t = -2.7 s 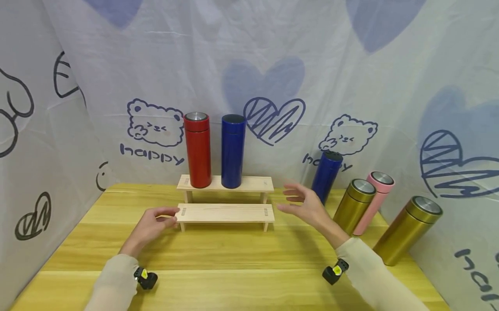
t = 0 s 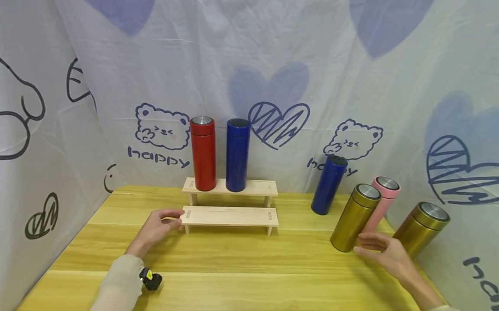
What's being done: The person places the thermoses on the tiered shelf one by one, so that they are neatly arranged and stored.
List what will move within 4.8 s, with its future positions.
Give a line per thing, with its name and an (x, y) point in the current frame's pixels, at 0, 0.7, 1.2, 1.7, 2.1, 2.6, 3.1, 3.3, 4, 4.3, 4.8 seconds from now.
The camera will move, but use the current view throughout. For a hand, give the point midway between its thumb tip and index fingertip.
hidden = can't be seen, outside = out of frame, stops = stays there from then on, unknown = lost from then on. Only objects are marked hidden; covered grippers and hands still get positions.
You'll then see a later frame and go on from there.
gold thermos: (356, 218) (356, 218) (356, 218) (356, 216) (355, 217) (354, 216) (350, 213) (348, 211) (335, 197) (333, 194) (330, 193)
right hand: (349, 238) (349, 235) (345, 233) (341, 232) (339, 231) (339, 230) (338, 227) (336, 224) (322, 212) (320, 208) (318, 208)

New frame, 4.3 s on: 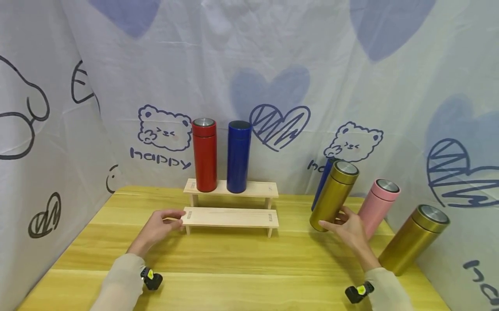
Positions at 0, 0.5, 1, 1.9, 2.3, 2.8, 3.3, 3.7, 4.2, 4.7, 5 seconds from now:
gold thermos: (334, 196) (331, 195) (327, 192) (315, 182) (310, 176) (305, 171) (300, 165) (294, 161) (285, 158) (279, 156) (275, 157)
right hand: (321, 210) (318, 209) (314, 207) (304, 197) (299, 192) (295, 187) (292, 182) (287, 179) (279, 176) (273, 175) (271, 175)

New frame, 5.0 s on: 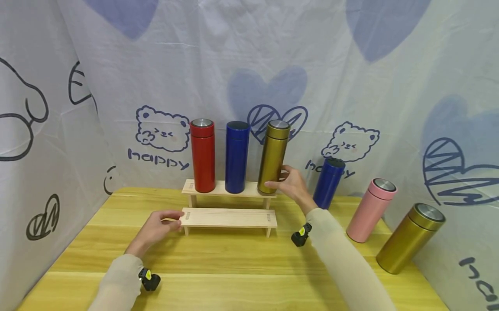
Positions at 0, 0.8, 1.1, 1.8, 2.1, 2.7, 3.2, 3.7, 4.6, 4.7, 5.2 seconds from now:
right hand: (269, 175) (265, 176) (264, 177) (263, 176) (263, 176) (263, 176) (263, 176) (265, 176) (290, 180) (294, 181) (312, 187)

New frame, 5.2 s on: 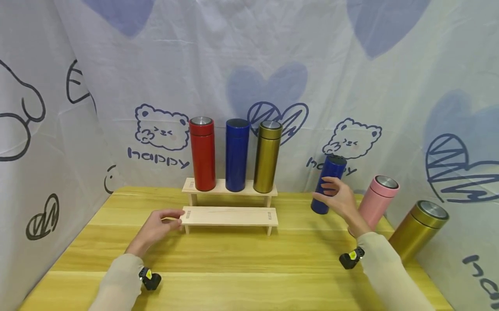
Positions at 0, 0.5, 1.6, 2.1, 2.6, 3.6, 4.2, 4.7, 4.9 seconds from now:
right hand: (313, 185) (322, 192) (324, 200) (322, 199) (320, 199) (319, 198) (318, 197) stops

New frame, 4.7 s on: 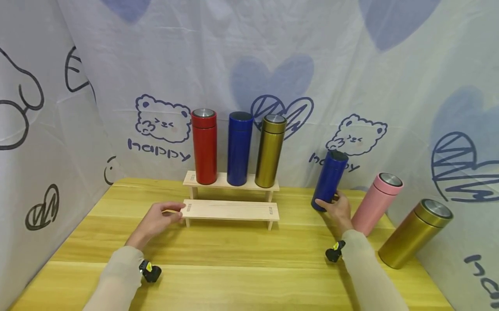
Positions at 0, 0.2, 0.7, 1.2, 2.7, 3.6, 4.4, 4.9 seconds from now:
blue thermos: (330, 180) (328, 178) (327, 177) (320, 176) (297, 179) (282, 179) (266, 181) (256, 180)
right hand: (319, 193) (319, 191) (316, 190) (310, 190) (287, 195) (273, 195) (260, 196) (251, 197)

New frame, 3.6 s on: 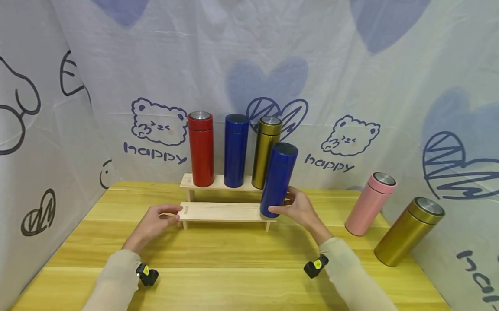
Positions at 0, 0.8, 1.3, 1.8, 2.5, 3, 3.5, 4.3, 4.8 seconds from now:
blue thermos: (278, 180) (263, 182) (253, 182) (242, 181) (224, 180) (212, 182) (205, 181) (200, 182) (198, 181)
right hand: (270, 196) (257, 198) (248, 198) (239, 198) (223, 198) (214, 198) (208, 198) (203, 199) (202, 197)

